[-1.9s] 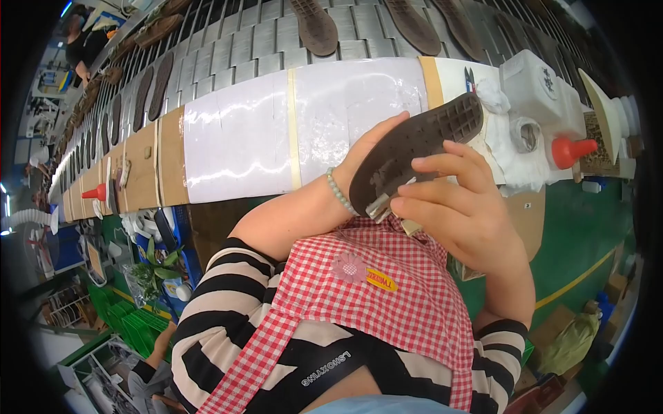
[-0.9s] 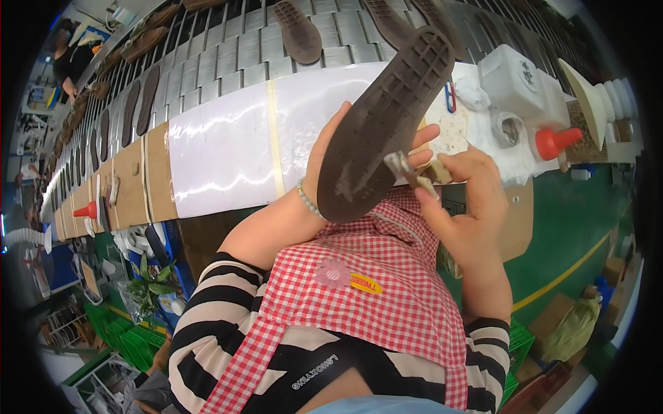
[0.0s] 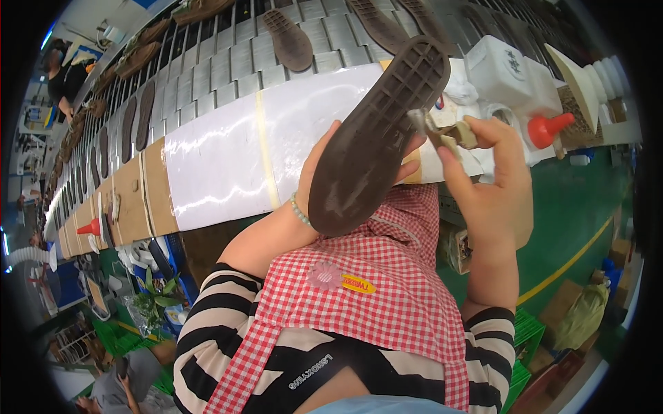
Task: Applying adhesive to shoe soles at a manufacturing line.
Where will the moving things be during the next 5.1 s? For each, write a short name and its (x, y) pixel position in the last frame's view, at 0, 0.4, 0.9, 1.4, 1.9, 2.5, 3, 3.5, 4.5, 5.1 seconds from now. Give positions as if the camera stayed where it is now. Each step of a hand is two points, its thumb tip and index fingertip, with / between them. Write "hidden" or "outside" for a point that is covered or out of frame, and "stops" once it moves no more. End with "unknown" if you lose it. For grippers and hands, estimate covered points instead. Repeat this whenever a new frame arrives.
small adhesive brush: (435, 131) (371, 182) (395, 144) (389, 160) (394, 120) (430, 128) (523, 127) (533, 116) (528, 129) (464, 130)
brown shoe sole: (378, 137) (386, 138) (389, 149) (265, 90) (253, 55) stops
brown shoe sole: (145, 115) (145, 115) (145, 115) (145, 115) (174, 107) (176, 80) (263, 102) (313, 102) (332, 130) (369, 143)
left hand: (337, 115)/(392, 107) (353, 120)/(401, 122) (360, 122)/(415, 124) (243, 80)/(269, 66) (195, 96)/(184, 93) (171, 104)/(187, 85) (245, 113)/(276, 81) (278, 104)/(324, 80) (320, 118)/(356, 107) (353, 135)/(392, 132)
right hand: (441, 157)/(463, 127) (386, 202)/(381, 167) (411, 161)/(415, 123) (404, 177)/(412, 140) (407, 139)/(408, 105) (443, 147)/(451, 112) (527, 145)/(537, 120) (542, 123)/(552, 106) (539, 133)/(548, 119) (488, 157)/(500, 111)

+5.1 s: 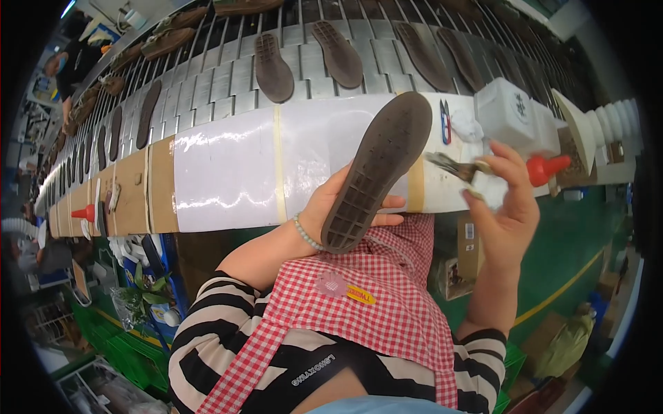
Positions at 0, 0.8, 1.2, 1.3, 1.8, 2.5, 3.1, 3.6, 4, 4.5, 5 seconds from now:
small adhesive brush: (459, 169) (364, 216) (348, 244) (347, 248) (347, 245) (388, 236) (381, 241) (405, 208) (417, 198) (456, 170) (508, 169)
brown shoe sole: (377, 171) (379, 178) (371, 177) (371, 180) (372, 183) (373, 183) (376, 176) (382, 180) (387, 183) (391, 184) (320, 145)
left hand: (355, 161)/(391, 163) (359, 166)/(392, 168) (357, 163)/(390, 159) (357, 162)/(390, 157) (361, 164)/(393, 165) (357, 155)/(399, 157) (357, 151)/(400, 149) (359, 160)/(401, 159) (361, 167)/(399, 165) (360, 166)/(403, 170) (293, 119)/(320, 104)
right hand: (476, 194)/(493, 156) (391, 232)/(381, 212) (374, 258)/(363, 238) (374, 261)/(362, 243) (377, 255)/(364, 238) (409, 255)/(405, 229) (390, 256)/(407, 230) (408, 227)/(429, 205) (426, 213)/(448, 189) (460, 187)/(480, 164) (509, 178)/(520, 163)

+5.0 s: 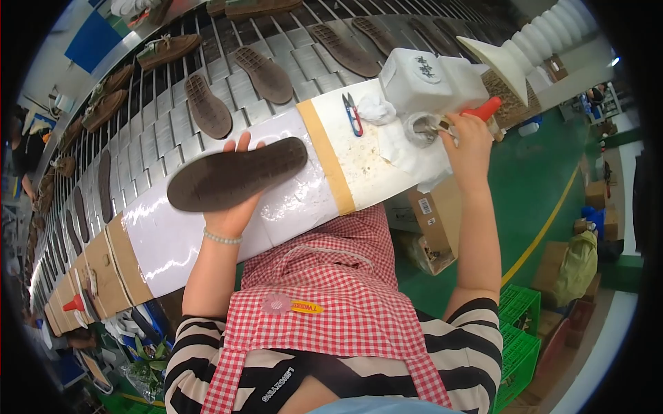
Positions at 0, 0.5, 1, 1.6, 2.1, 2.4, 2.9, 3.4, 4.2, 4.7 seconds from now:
small adhesive brush: (439, 125) (441, 131) (304, 201) (278, 227) (283, 261) (286, 258) (304, 246) (322, 222) (325, 208) (325, 198)
brown shoe sole: (238, 174) (259, 204) (287, 175) (296, 177) (298, 183) (299, 188) (307, 190) (293, 177) (293, 174) (302, 178)
left hand: (208, 159)/(227, 136) (222, 188)/(271, 181) (260, 161)/(297, 141) (270, 165)/(297, 140) (275, 166)/(308, 147) (277, 167)/(312, 153) (286, 173)/(317, 157) (266, 161)/(307, 145) (263, 169)/(303, 144) (275, 172)/(307, 150)
right hand: (444, 133)/(450, 114) (446, 136)/(453, 121) (336, 209)/(327, 180) (309, 238)/(288, 218) (313, 261)/(288, 251) (315, 258)/(290, 250) (330, 252)/(311, 246) (347, 232)/(340, 201) (344, 220)/(347, 192) (340, 212)/(345, 180)

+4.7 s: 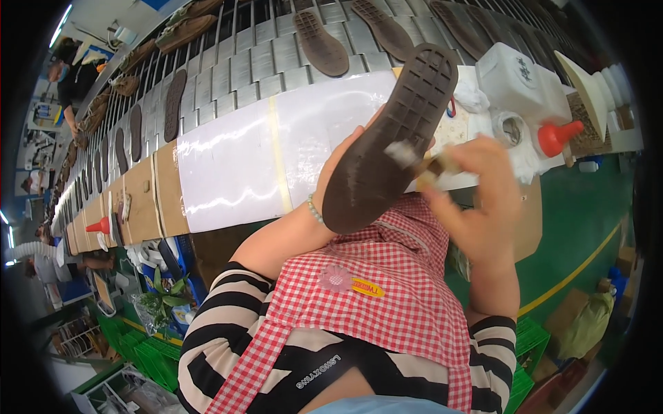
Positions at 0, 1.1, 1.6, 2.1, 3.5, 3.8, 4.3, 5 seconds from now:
small adhesive brush: (421, 165) (392, 98) (436, 130) (558, 151) (402, 137) (384, 163) (342, 210) (358, 225)
brown shoe sole: (391, 140) (321, 123) (241, 65) stops
brown shoe sole: (174, 105) (174, 105) (174, 105) (162, 77) (369, 161) (374, 157) (368, 139) (378, 157)
left hand: (366, 125)/(402, 113) (286, 105)/(329, 88) (198, 65)/(188, 63) (153, 85)/(167, 74) (347, 161)/(384, 163) (349, 154)/(392, 165) (344, 134)/(380, 132) (356, 142)/(394, 148)
right hand: (430, 184)/(449, 151) (414, 123)/(418, 77) (450, 154)/(455, 116) (566, 161)/(579, 145) (430, 164)/(423, 127) (416, 181)/(404, 151) (376, 224)/(360, 199) (382, 253)/(363, 239)

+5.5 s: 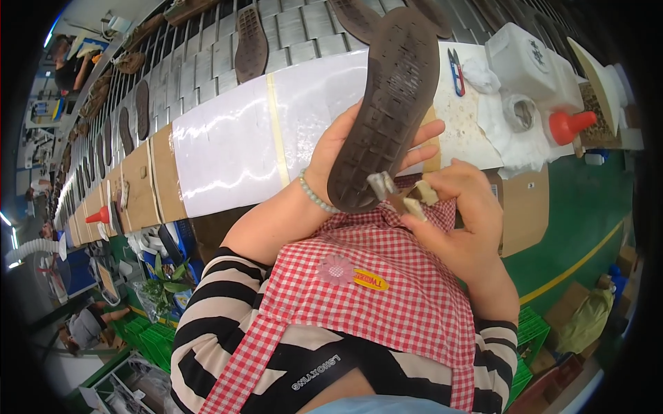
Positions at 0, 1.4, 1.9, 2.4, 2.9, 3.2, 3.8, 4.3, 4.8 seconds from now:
small adhesive brush: (398, 196) (479, 130) (544, 114) (531, 116) (460, 138) (388, 154) (378, 190) (392, 189) (412, 183)
brown shoe sole: (387, 112) (406, 133) (340, 94) (343, 137) (387, 115) (399, 118) (400, 124) (408, 134) (402, 120)
left hand: (367, 98)/(412, 92) (378, 128)/(424, 137) (313, 68)/(338, 44) (292, 108)/(355, 114) (352, 87)/(405, 87) (368, 97)/(419, 96) (378, 100)/(420, 98) (398, 117)/(426, 109) (383, 96)/(427, 95)
right hand: (410, 219)/(430, 183) (492, 148)/(510, 118) (546, 121)/(556, 108) (532, 125)/(541, 110) (481, 163)/(497, 123) (416, 176)/(410, 144) (410, 203)/(396, 177) (422, 206)/(406, 189) (425, 209)/(437, 168)

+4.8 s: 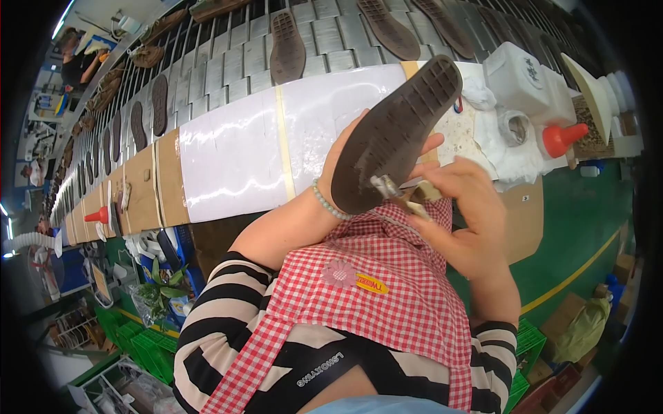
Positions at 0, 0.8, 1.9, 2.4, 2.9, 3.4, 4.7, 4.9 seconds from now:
small adhesive brush: (402, 196) (428, 172) (427, 145) (428, 166) (386, 153) (392, 129) (434, 127) (434, 128)
brown shoe sole: (395, 136) (410, 132) (396, 142) (255, 72) (222, 65) stops
left hand: (378, 113)/(420, 113) (376, 117)/(421, 112) (358, 114)/(413, 116) (249, 59)/(270, 46) (189, 119)/(185, 113) (157, 223)/(151, 221) (186, 246)/(161, 253) (186, 247)/(162, 254)
right hand: (414, 220)/(425, 181) (439, 187)/(456, 158) (445, 168)/(459, 126) (441, 184)/(449, 151) (400, 156)/(393, 136) (403, 133)/(398, 113) (444, 126)/(436, 111) (446, 128)/(439, 112)

